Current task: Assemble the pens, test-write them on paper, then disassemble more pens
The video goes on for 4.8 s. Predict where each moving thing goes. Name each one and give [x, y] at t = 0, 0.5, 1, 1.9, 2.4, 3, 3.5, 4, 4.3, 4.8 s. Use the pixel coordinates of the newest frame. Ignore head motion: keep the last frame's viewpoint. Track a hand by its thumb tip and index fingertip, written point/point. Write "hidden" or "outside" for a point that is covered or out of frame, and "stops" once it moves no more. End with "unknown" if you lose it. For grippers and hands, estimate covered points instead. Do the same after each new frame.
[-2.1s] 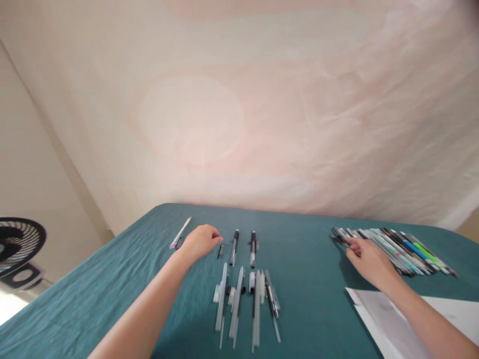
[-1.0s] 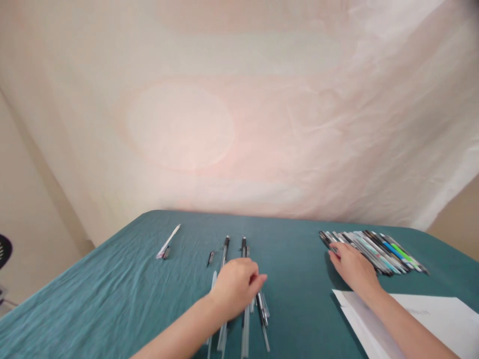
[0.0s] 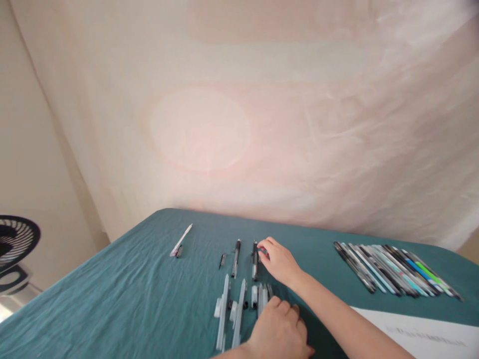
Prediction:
clear pen barrel with black grip: [255, 260] [255, 260] [257, 255] [273, 248] [284, 244] [288, 246] [289, 245] [293, 241] [290, 245] [294, 263]
thin pen ink refill: hidden hidden hidden [279, 240] [298, 235] [323, 216] [309, 221] hidden hidden hidden
clear pen cap with black clip: [260, 254] hidden hidden [285, 270] stops
left hand: [315, 358]/[300, 328] [292, 301]/[285, 303] [262, 267]/[254, 261] [267, 264]/[265, 266] [280, 256]/[277, 257] [281, 259]/[279, 260] [286, 259]/[282, 259] [273, 250]/[274, 244] [252, 254]/[257, 250] [265, 244]/[265, 245]
right hand: [262, 253]/[257, 251] [265, 259]/[262, 262] [274, 263]/[267, 260] [281, 248]/[278, 253] [298, 232]/[297, 236] [329, 211]/[324, 215] [308, 224]/[303, 229] [295, 237]/[290, 239] [291, 243]/[289, 247] [289, 256]/[290, 262]

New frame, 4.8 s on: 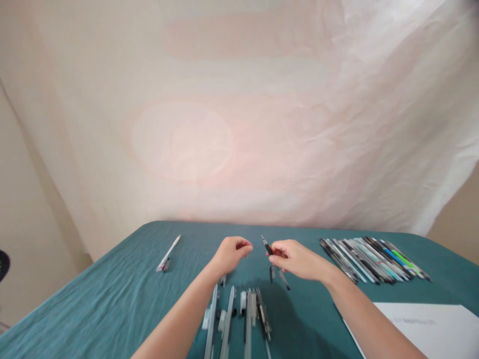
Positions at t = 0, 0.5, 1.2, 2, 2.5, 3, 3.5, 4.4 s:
clear pen barrel with black grip: [277, 264] [279, 267] [273, 245] [271, 244] [268, 242] [271, 238] [321, 231] outside
small silver pen tip cone: hidden [254, 236] [259, 237] [258, 235] [258, 235] [256, 229] [313, 253] [431, 302]
left hand: [251, 248]/[252, 250] [253, 233]/[255, 241] [258, 237]/[260, 238] [258, 238]/[260, 233] [258, 237]/[259, 232] [262, 238]/[263, 234] [367, 332]/[361, 349] outside/[385, 347]
right hand: [272, 258]/[274, 264] [272, 262]/[278, 269] [273, 251]/[273, 246] [272, 242]/[274, 255] [271, 245]/[272, 249] [274, 243]/[275, 253] [317, 223]/[303, 216] [446, 297]/[441, 299]

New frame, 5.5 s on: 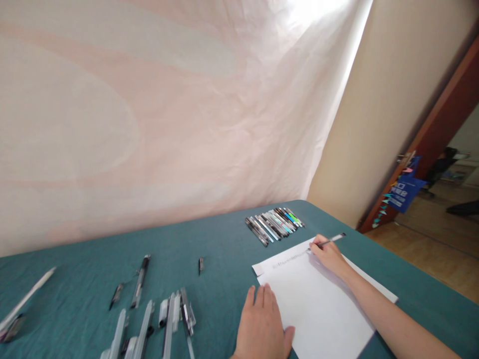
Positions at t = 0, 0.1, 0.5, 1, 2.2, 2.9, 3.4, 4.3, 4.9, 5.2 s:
clear pen barrel with black grip: [329, 242] [329, 241] [329, 242] [328, 241] [245, 259] [218, 291] stops
clear pen cap with black clip: [201, 265] [201, 265] [201, 265] [201, 265] hidden [197, 253] [202, 258] [210, 258] [211, 261] [209, 255]
small silver pen tip cone: [309, 250] [309, 249] [310, 249] [310, 249] [224, 263] hidden hidden hidden hidden hidden
left hand: [295, 327]/[276, 292] [295, 327]/[276, 292] [296, 328]/[276, 292] [295, 328]/[277, 293] [202, 264]/[196, 262] [192, 246]/[193, 246] [197, 248]/[196, 251] [209, 255]/[208, 253] [207, 255]/[210, 256] [212, 257]/[209, 251]
right hand: [313, 245]/[315, 250] [313, 245]/[315, 250] [314, 245]/[316, 250] [314, 245]/[316, 251] [230, 261]/[226, 266] [216, 287]/[204, 278] [218, 288]/[205, 282] [219, 286]/[210, 284] [220, 287]/[210, 288] [216, 283]/[206, 278]

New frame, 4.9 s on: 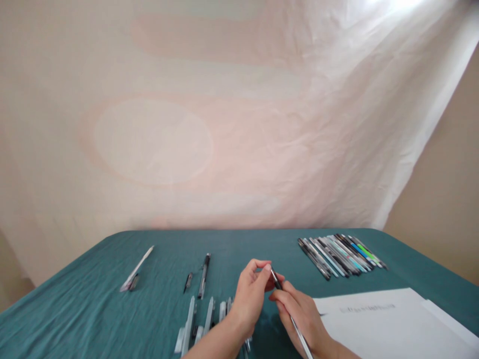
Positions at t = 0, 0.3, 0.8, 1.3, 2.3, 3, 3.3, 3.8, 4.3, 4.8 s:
clear pen barrel with black grip: [290, 314] [288, 310] [264, 269] [294, 259] [311, 256] stops
clear pen barrel with black grip: [204, 276] [204, 276] [204, 276] [204, 276] [204, 276] [204, 276] [204, 276] [203, 279] [205, 266] [245, 266]
clear pen cap with black clip: [272, 272] [271, 266] [242, 245] [278, 242] [298, 242] stops
left hand: [271, 265]/[272, 267] [277, 269]/[270, 262] [245, 246]/[238, 240] [253, 253]/[245, 242] [233, 258]/[228, 249] [195, 268]/[193, 266] [205, 265]/[202, 261] [205, 272]/[206, 268] [209, 267]/[210, 268] [256, 272]/[260, 270]
right hand: [282, 303]/[271, 301] [277, 298]/[266, 289] [281, 290]/[275, 282] [301, 273]/[305, 282] [324, 267]/[331, 275] [324, 270]/[333, 281] [316, 270]/[327, 281] [280, 288]/[288, 297] [269, 298]/[273, 309] [266, 285]/[262, 292]

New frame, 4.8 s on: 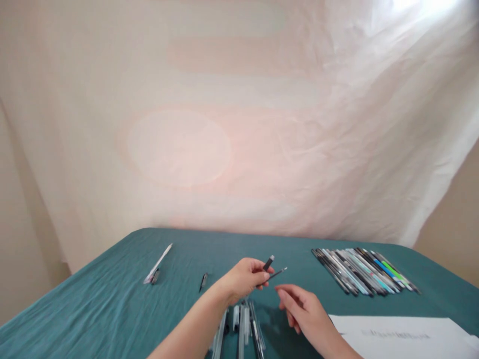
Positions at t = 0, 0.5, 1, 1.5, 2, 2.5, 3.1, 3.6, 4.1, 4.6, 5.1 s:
clear pen barrel with black grip: [263, 270] [278, 273] [285, 282] [287, 283] [290, 286] [284, 284] [289, 288] [291, 283] [296, 290] stops
thin pen ink refill: [274, 275] [301, 271] [321, 258] [324, 257] [316, 262] hidden hidden hidden hidden hidden hidden
small silver pen tip cone: hidden hidden hidden hidden hidden [292, 282] [294, 283] [298, 274] [306, 263] [302, 273] [303, 275]
left hand: [272, 278]/[275, 276] [287, 282]/[290, 277] [293, 292]/[298, 288] [293, 295]/[299, 296] [298, 298]/[303, 298] [294, 277]/[294, 268] [300, 284]/[300, 276] [299, 287]/[299, 279] [306, 296]/[305, 289] [308, 299]/[310, 291] [307, 299]/[314, 296]
right hand: [282, 292]/[278, 299] [308, 268]/[303, 273] [332, 253]/[326, 255] [334, 253]/[329, 257] [321, 259]/[319, 267] [296, 288]/[295, 280] [296, 292]/[295, 294] [302, 279]/[301, 284] [313, 266]/[304, 265] [309, 273]/[299, 274] [306, 277]/[305, 288]

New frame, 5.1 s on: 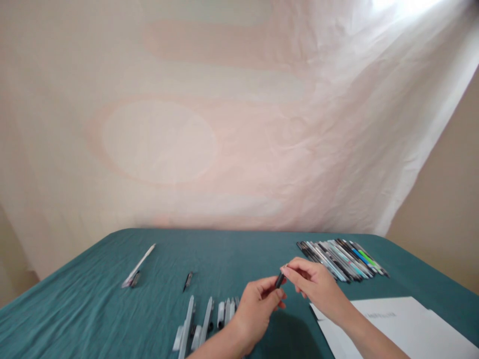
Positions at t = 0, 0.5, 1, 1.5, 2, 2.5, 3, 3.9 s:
clear pen barrel with black grip: [277, 286] [277, 286] [277, 287] [277, 286] [277, 284] [277, 286] [272, 294] [407, 286]
small silver pen tip cone: [284, 269] [284, 268] [284, 269] [284, 265] [283, 264] [283, 265] [277, 261] [375, 290]
left hand: [288, 292]/[295, 288] [288, 292]/[296, 291] [287, 291]/[296, 288] [287, 291]/[296, 293] [288, 289]/[296, 289] [287, 290]/[294, 290] [284, 286]/[287, 283] outside
right hand: [287, 271]/[287, 281] [287, 268]/[280, 270] [287, 268]/[281, 271] [288, 267]/[279, 265] [287, 267]/[277, 267] [286, 268]/[279, 271] [288, 275]/[278, 268] [379, 287]/[376, 290]

